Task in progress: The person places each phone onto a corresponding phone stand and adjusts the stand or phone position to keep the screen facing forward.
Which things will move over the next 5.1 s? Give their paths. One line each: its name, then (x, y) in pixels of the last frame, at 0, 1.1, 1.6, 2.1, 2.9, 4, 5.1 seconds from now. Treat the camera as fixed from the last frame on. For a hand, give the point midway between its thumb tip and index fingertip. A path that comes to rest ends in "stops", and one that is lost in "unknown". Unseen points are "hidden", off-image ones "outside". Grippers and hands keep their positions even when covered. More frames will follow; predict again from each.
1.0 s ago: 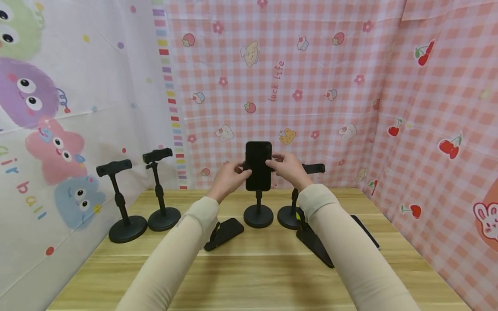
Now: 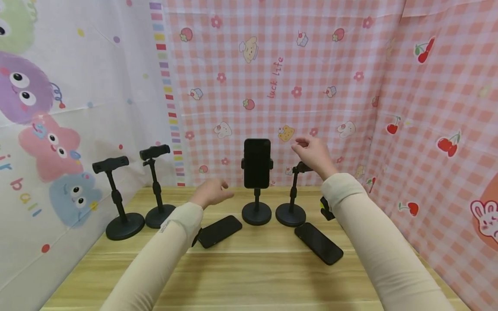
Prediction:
left hand: (230, 189) (226, 215) (226, 217) (225, 217) (227, 220) stops
right hand: (290, 142) (299, 167) (297, 167) (296, 170) (296, 172) (295, 172) (301, 167)

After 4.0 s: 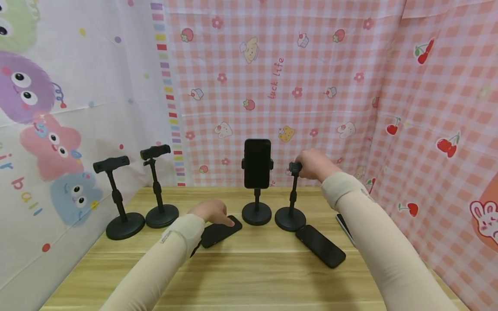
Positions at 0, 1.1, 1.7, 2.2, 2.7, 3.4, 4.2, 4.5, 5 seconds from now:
left hand: (227, 220) (228, 220) (227, 221) (227, 221) (229, 223) (232, 230) (238, 235) (240, 238) (243, 235)
right hand: (295, 172) (301, 167) (314, 175) (317, 191) (317, 209) (314, 230) (316, 245) stops

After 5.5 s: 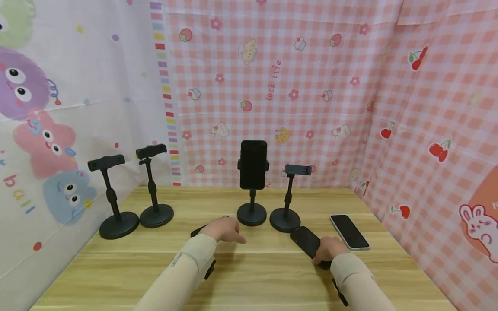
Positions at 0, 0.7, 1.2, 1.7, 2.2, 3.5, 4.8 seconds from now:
black smartphone: (311, 245) (311, 246) (312, 246) (312, 246) (312, 245) (314, 247) (319, 220)
left hand: (241, 236) (243, 234) (244, 234) (246, 235) (248, 235) (252, 235) (259, 227)
right hand: (313, 251) (313, 251) (314, 250) (315, 250) (313, 252) (313, 253) (315, 227)

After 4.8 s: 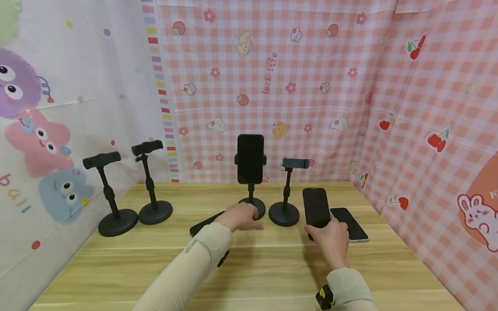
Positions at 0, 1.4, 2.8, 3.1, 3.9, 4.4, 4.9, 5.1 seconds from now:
black smartphone: (317, 213) (321, 193) (318, 181) (316, 178) (307, 169) (301, 164) stops
left hand: (257, 222) (274, 197) (283, 165) (284, 160) (289, 161) (289, 163) (285, 166) (285, 167)
right hand: (313, 221) (312, 204) (310, 190) (307, 189) (300, 181) (293, 178) stops

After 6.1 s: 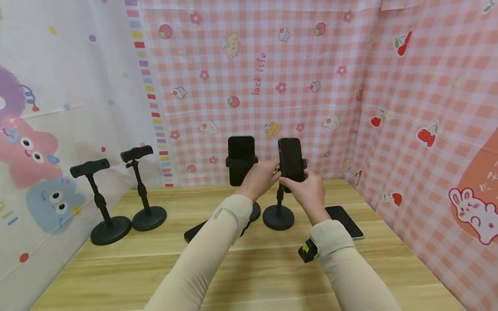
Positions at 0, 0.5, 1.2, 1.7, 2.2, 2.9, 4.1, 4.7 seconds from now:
right hand: (285, 176) (286, 176) (290, 173) (290, 171) (290, 173) (290, 163) stops

